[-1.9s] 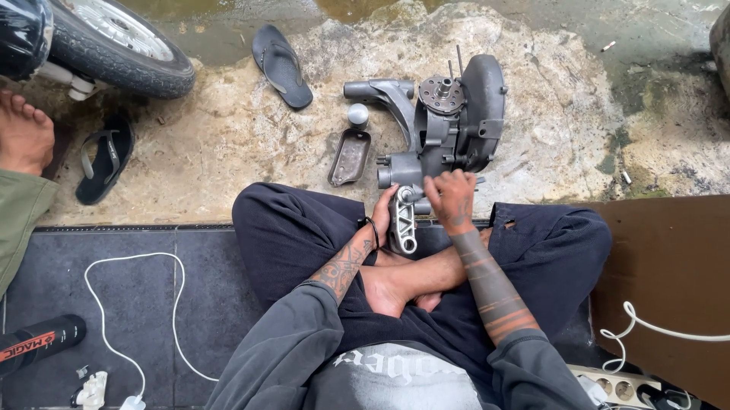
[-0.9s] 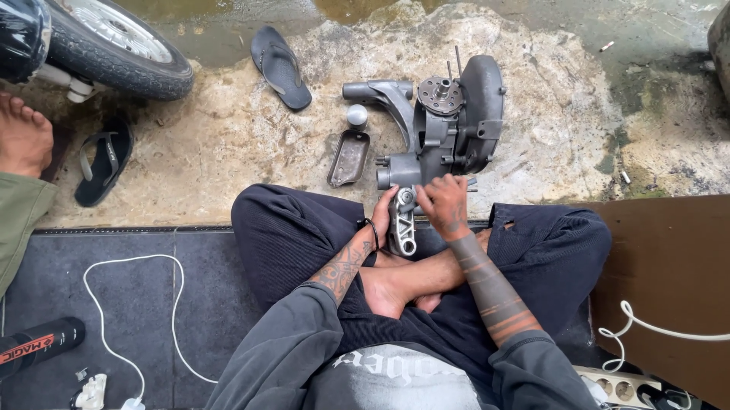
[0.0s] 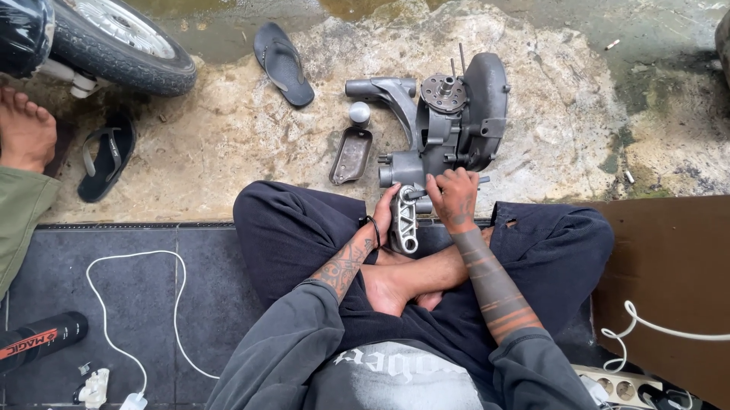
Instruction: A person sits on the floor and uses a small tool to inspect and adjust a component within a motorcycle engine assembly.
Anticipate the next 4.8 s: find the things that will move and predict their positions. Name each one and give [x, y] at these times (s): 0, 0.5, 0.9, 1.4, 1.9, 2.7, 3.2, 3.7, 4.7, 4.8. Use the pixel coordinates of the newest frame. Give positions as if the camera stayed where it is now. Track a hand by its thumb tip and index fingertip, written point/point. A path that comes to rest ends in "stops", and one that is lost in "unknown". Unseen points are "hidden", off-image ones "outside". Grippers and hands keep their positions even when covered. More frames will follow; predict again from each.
right hand: [425, 174]/[436, 196] [422, 177]/[435, 197] [420, 178]/[435, 199] [424, 176]/[437, 196] [420, 179]/[435, 200] [418, 183]/[433, 203] [417, 183]/[433, 202] [415, 185]/[432, 204] [424, 177]/[435, 199] [416, 185]/[432, 204]

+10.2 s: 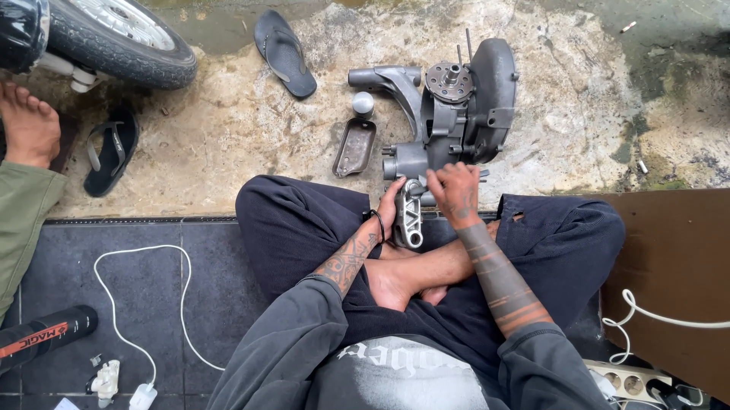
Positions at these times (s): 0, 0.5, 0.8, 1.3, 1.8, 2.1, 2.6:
metal hex key wrench: [452, 179] [453, 180] [454, 181] [448, 183] [446, 183] [448, 182] [503, 138]
right hand: [427, 169]/[440, 192] [425, 171]/[440, 191] [426, 172]/[441, 191] [420, 178]/[436, 198] [420, 179]/[437, 196] [422, 177]/[437, 196] [514, 147]/[505, 151]

